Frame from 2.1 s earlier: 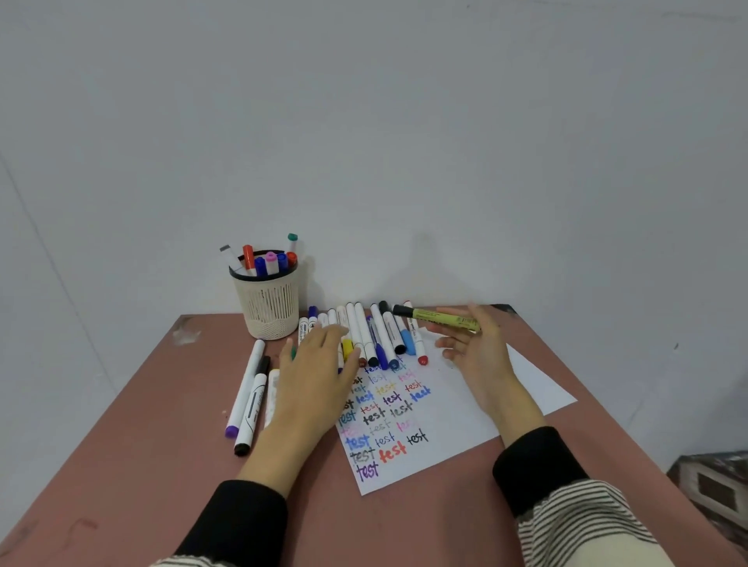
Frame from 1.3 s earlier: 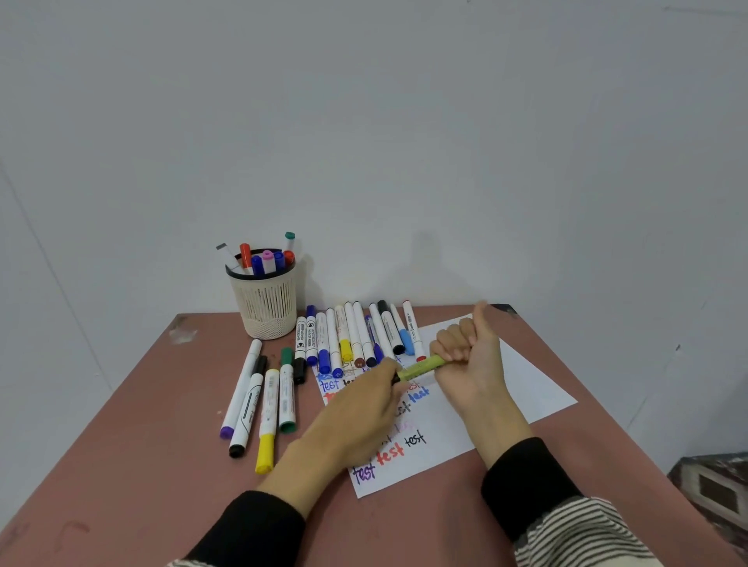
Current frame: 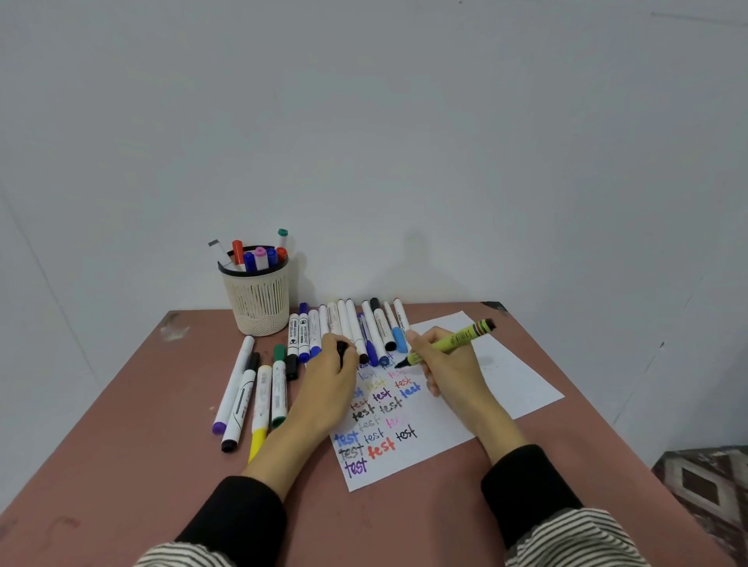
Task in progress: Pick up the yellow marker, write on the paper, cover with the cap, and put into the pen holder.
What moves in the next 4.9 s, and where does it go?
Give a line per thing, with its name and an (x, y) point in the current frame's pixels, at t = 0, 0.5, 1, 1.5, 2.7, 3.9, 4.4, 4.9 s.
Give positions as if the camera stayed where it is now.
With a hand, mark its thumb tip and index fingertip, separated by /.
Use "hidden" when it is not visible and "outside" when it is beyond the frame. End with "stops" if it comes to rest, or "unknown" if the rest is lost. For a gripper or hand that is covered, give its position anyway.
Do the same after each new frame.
yellow-green barrel marker: (450, 341) (445, 350) (441, 348) (438, 349) (446, 346) (443, 344) (452, 319) (389, 322)
black marker cap: (341, 348) (332, 340) (337, 345) (339, 345) (340, 346) (343, 348) (345, 330) (310, 323)
left hand: (352, 343)/(355, 349) (343, 333)/(344, 342) (347, 340)/(347, 347) (349, 342)/(349, 349) (350, 343)/(349, 350) (354, 344)/(350, 353) (348, 328)/(354, 310) (308, 323)/(310, 312)
right hand: (408, 330)/(412, 353) (388, 341)/(403, 366) (406, 366)/(424, 377) (406, 368)/(424, 378) (413, 357)/(432, 374) (416, 352)/(436, 369) (413, 295)/(411, 323) (376, 299)/(367, 315)

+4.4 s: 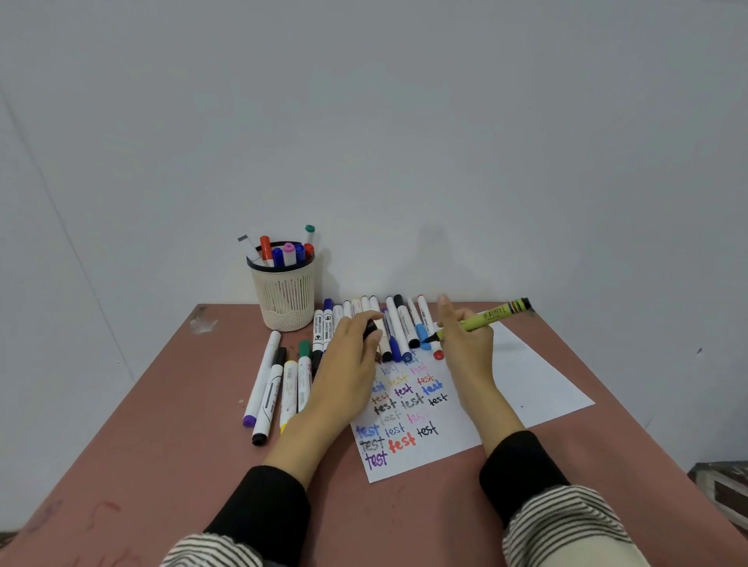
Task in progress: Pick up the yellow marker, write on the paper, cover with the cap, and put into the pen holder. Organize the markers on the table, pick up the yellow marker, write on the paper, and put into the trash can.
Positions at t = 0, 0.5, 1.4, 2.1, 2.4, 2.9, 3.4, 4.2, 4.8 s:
yellow-green barrel marker: (480, 319) (414, 320) (410, 325) (398, 316) (322, 297) (217, 255) (265, 257) (272, 261) (272, 261)
black marker cap: (370, 327) (336, 319) (360, 333) (356, 314) (285, 286) (185, 254) (224, 251) (267, 248) (267, 248)
white marker with yellow ends: (289, 397) (289, 397) (289, 397) (289, 397) (289, 397) (289, 397) (289, 397) (263, 435) (356, 322)
yellow marker cap: (283, 429) (283, 429) (283, 429) (283, 429) (283, 429) (283, 429) (283, 429) (259, 455) (336, 416)
white marker with purple ends: (262, 378) (262, 378) (262, 378) (262, 378) (262, 378) (262, 378) (262, 378) (265, 359) (359, 301)
white marker with green cap: (304, 376) (304, 376) (304, 376) (304, 376) (304, 376) (304, 376) (304, 376) (290, 369) (371, 311)
left hand: (375, 326)/(381, 308) (335, 320)/(337, 308) (365, 337)/(372, 327) (365, 310)/(369, 305) (296, 280)/(303, 278) (200, 246)/(196, 241) (258, 231)/(255, 229) (295, 380)/(255, 366) (355, 330)/(343, 330)
right hand: (441, 294)/(438, 322) (403, 297)/(393, 313) (400, 309)/(419, 325) (418, 288)/(398, 306) (382, 322)/(383, 313) (361, 352)/(364, 323) (362, 351)/(365, 321) (361, 353)/(364, 323) (418, 335)/(410, 308)

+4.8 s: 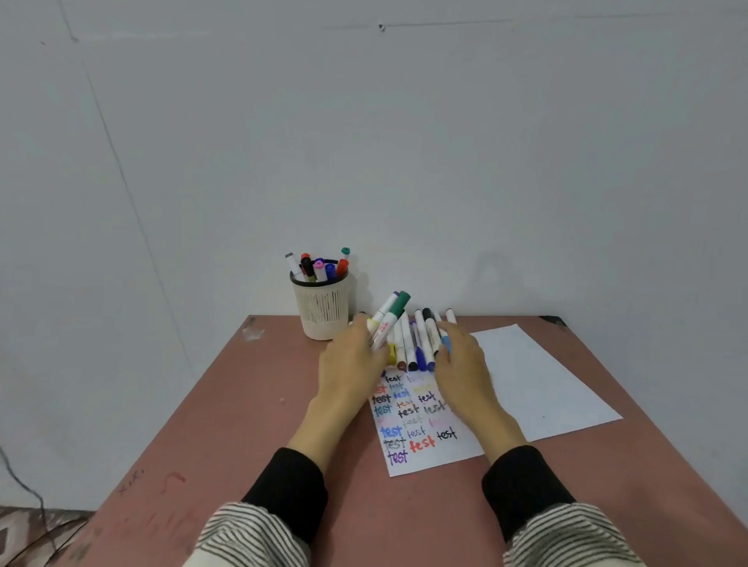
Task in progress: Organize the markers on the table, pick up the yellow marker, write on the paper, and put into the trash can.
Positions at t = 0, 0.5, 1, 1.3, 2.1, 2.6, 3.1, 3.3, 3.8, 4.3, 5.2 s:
white marker with yellow ends: (372, 326) (411, 353) (399, 366) (394, 367) (426, 350) (358, 375) (366, 368) (371, 343) (415, 326) (448, 335) (469, 340)
yellow marker cap: (359, 410) (416, 383) (407, 395) (400, 395) (370, 400) (351, 403) (368, 397) (382, 380) (393, 340) (407, 349) (432, 364)
white marker with purple ends: (383, 311) (399, 311) (400, 337) (397, 344) (449, 343) (513, 328) (483, 327) (483, 328) (467, 318) stops
white cap with purple top: hidden (430, 359) (423, 380) (410, 387) hidden hidden (513, 350) (510, 353) hidden hidden hidden
white marker with black cap: hidden (404, 319) (449, 313) (480, 336) (460, 329) stops
white marker with green cap: (390, 319) (380, 313) (377, 326) (380, 327) (460, 347) (518, 342) (484, 335) (478, 334) (470, 328) stops
left hand: (385, 338)/(374, 338) (411, 310)/(416, 307) (405, 320)/(402, 321) (402, 321)/(401, 328) (463, 373)/(429, 362) (382, 306)/(389, 337) (364, 323)/(376, 326) (364, 305)/(378, 314) (433, 333)/(415, 331) (438, 346)/(432, 349) (467, 360)/(430, 381)
right hand: (444, 345)/(437, 320) (481, 328)/(469, 337) (462, 335)/(460, 341) (486, 345)/(490, 359) (448, 337)/(460, 355) (555, 328)/(545, 344) (511, 360)/(516, 326) (495, 354)/(512, 323) (470, 314)/(464, 323) (485, 306)/(472, 329) (479, 311)/(452, 343)

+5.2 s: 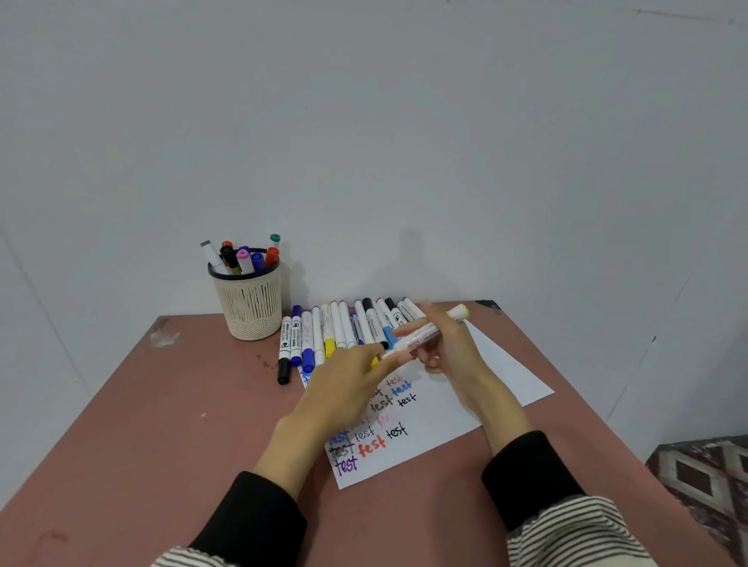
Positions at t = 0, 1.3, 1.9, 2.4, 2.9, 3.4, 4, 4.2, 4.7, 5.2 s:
white marker with yellow ends: (418, 336) (430, 358) (433, 355) (435, 357) (443, 353) (450, 336) (428, 348) (428, 351) (447, 336) outside
yellow marker cap: (375, 362) (340, 349) (340, 350) (342, 351) (349, 348) (371, 345) (381, 352) (383, 356) (407, 339) (703, 425)
left hand: (410, 353)/(372, 378) (346, 342)/(352, 358) (349, 342)/(353, 357) (351, 340)/(354, 356) (359, 339)/(364, 347) (371, 344)/(379, 328) (381, 350)/(391, 351) (377, 340)/(374, 368) (373, 345)/(378, 352) (602, 409)/(591, 397)
right hand: (420, 299)/(394, 335) (403, 369)/(423, 382) (406, 365)/(422, 381) (410, 363)/(429, 377) (414, 350)/(426, 377) (435, 320)/(417, 324) (409, 335)/(419, 352) (404, 339)/(411, 350) (439, 328)/(429, 336) (745, 392)/(744, 409)

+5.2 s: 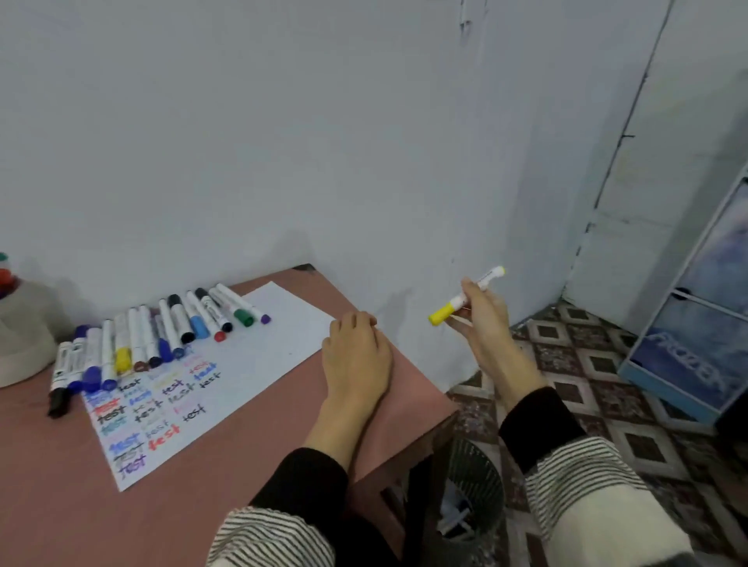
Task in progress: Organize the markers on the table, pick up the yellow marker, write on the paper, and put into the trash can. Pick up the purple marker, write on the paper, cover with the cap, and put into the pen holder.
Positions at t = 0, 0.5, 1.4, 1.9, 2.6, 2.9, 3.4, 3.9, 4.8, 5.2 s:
white marker with yellow ends: (467, 296) (486, 445) hidden hidden hidden hidden hidden hidden hidden hidden
yellow marker cap: (442, 314) (487, 471) hidden hidden hidden hidden hidden hidden hidden hidden
white marker with purple ends: (242, 303) (242, 303) (242, 303) (242, 303) (246, 297) (203, 267) (196, 320) (197, 327) (248, 304) (252, 323)
white cap with purple top: (262, 317) (262, 317) (262, 317) hidden hidden hidden (146, 348) hidden hidden (118, 358)
left hand: (374, 327)/(372, 321) (396, 334)/(378, 322) (229, 331)/(228, 323) (101, 364)/(108, 351) (106, 359)/(118, 352) (104, 359)/(118, 350) (142, 355)/(137, 333) (159, 357)/(151, 370) (181, 379)/(147, 351) (107, 347)/(121, 356)
right hand: (460, 283)/(458, 295) (475, 446)/(480, 444) (336, 294)/(326, 293) (248, 303)/(257, 290) (252, 300)/(264, 302) (204, 280)/(200, 289) (165, 300)/(164, 321) (167, 323)/(195, 321) (219, 285)/(201, 305) (190, 317)/(188, 340)

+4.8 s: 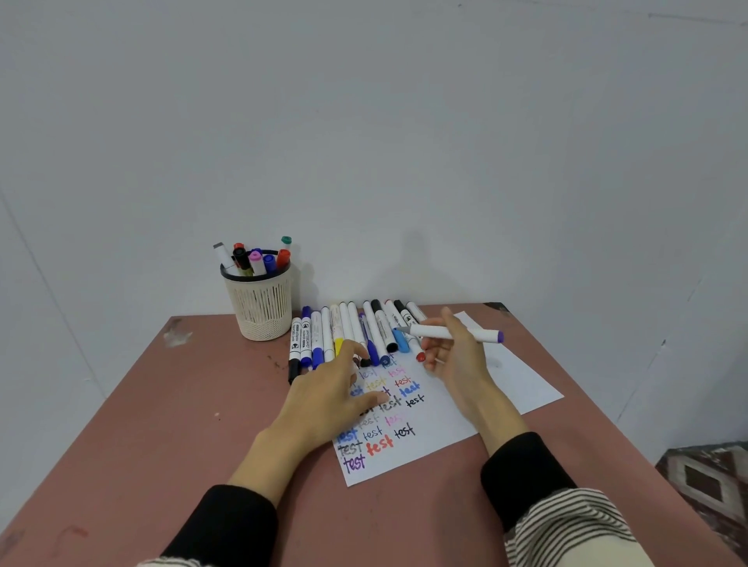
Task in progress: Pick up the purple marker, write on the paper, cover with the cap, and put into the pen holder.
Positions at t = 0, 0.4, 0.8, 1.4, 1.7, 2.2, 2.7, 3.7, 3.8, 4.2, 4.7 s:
white marker with purple ends: (453, 333) (459, 355) (459, 349) (454, 351) (457, 349) (463, 345) (465, 347) (467, 342) (444, 340) (410, 335) (406, 341)
left hand: (391, 390)/(367, 352) (346, 340)/(351, 351) (352, 347)/(345, 368) (353, 350)/(349, 367) (354, 350)/(351, 367) (355, 351)/(351, 367) (355, 351)/(350, 366) (339, 340)/(335, 343) (337, 339)/(334, 345) (330, 345)/(341, 330) (353, 350)/(361, 342)
right hand: (440, 308)/(417, 323) (414, 334)/(405, 355) (416, 371)/(440, 382) (416, 374)/(437, 388) (421, 369)/(440, 383) (424, 363)/(444, 381) (424, 361)/(441, 381) (408, 319)/(418, 346) (391, 313)/(399, 337) (396, 318)/(389, 326) (399, 322)/(401, 330)

